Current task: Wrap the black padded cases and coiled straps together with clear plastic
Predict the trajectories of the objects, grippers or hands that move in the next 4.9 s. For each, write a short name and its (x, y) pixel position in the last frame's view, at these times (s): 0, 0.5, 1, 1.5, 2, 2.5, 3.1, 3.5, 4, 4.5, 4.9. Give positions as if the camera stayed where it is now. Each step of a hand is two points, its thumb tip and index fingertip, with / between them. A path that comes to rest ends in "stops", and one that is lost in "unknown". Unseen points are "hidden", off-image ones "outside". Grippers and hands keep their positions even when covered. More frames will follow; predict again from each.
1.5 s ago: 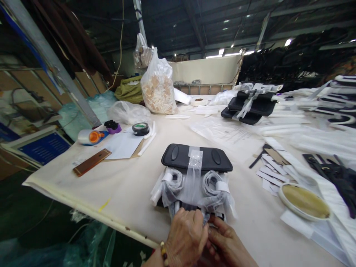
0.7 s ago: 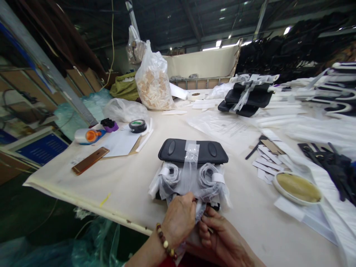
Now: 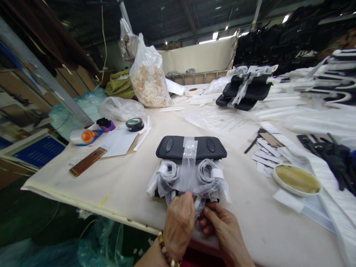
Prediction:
left hand: (189, 200)/(195, 204) (194, 208)/(200, 212) (200, 205)/(202, 205) (206, 206)/(206, 204) (199, 203)/(202, 205) (204, 208)/(207, 205) (200, 208)/(204, 205) (200, 206)/(204, 209) (198, 204)/(202, 211) (200, 204)/(203, 214) (201, 205)/(204, 216)
right hand: (202, 204)/(200, 209) (202, 203)/(201, 208) (202, 205)/(201, 207) (203, 203)/(202, 205) (204, 203)/(203, 205) (209, 204)/(207, 209) (204, 203)/(206, 207) (204, 203)/(205, 208) (205, 204)/(206, 210) stops

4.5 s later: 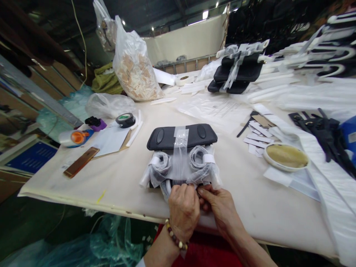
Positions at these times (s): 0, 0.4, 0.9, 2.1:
left hand: (193, 189)/(196, 199) (194, 190)/(197, 200) (200, 196)/(199, 198) (192, 192)/(197, 188)
right hand: (197, 188)/(199, 194) (199, 189)/(201, 194) (200, 191)/(206, 195) (203, 186)/(202, 192)

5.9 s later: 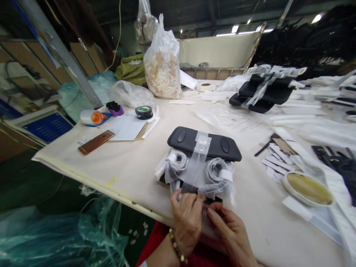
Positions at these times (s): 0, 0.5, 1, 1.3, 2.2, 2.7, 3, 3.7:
left hand: (199, 203)/(204, 198) (198, 202)/(199, 192) (199, 203)/(203, 198) (199, 203)/(203, 199) (201, 201)/(206, 205) (201, 214)/(206, 200) (179, 181)/(191, 177) (212, 195)/(214, 188)
right hand: (207, 210)/(206, 214) (202, 202)/(204, 210) (206, 205)/(205, 210) (209, 205)/(205, 204) (210, 202)/(206, 199) (202, 198)/(203, 196) (202, 196)/(205, 193) (222, 205)/(218, 191)

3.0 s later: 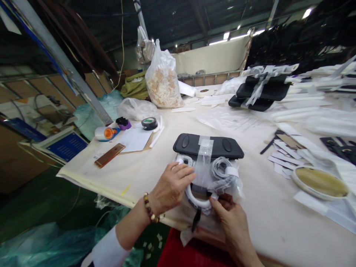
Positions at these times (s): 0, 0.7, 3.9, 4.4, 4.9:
black padded case bundle with plastic-wrapped coiled straps: (204, 165) (204, 160) (198, 174) (200, 170) (201, 167)
left hand: (188, 183)/(199, 179) (221, 195)/(222, 188) (233, 203)/(228, 206) (230, 206)/(234, 208) (227, 204)/(229, 207)
right hand: (211, 196)/(215, 193) (232, 203)/(226, 190) unknown

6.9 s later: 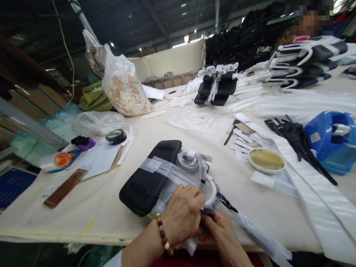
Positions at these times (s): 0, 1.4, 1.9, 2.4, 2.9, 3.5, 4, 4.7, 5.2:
left hand: (198, 210)/(200, 211) (202, 207)/(203, 217) (201, 208)/(202, 219) (203, 213)/(202, 224) (199, 219)/(202, 228) (197, 206)/(197, 213) (200, 209)/(198, 209) (198, 207)/(198, 210) (199, 207)/(200, 213)

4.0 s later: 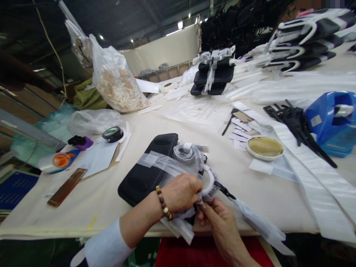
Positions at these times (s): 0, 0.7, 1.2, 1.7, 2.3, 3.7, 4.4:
right hand: (199, 201)/(198, 204) (200, 201)/(199, 208) (200, 199)/(201, 209) (205, 207)/(208, 209) (209, 209)/(205, 203) (201, 202)/(201, 201) (197, 202)/(198, 197)

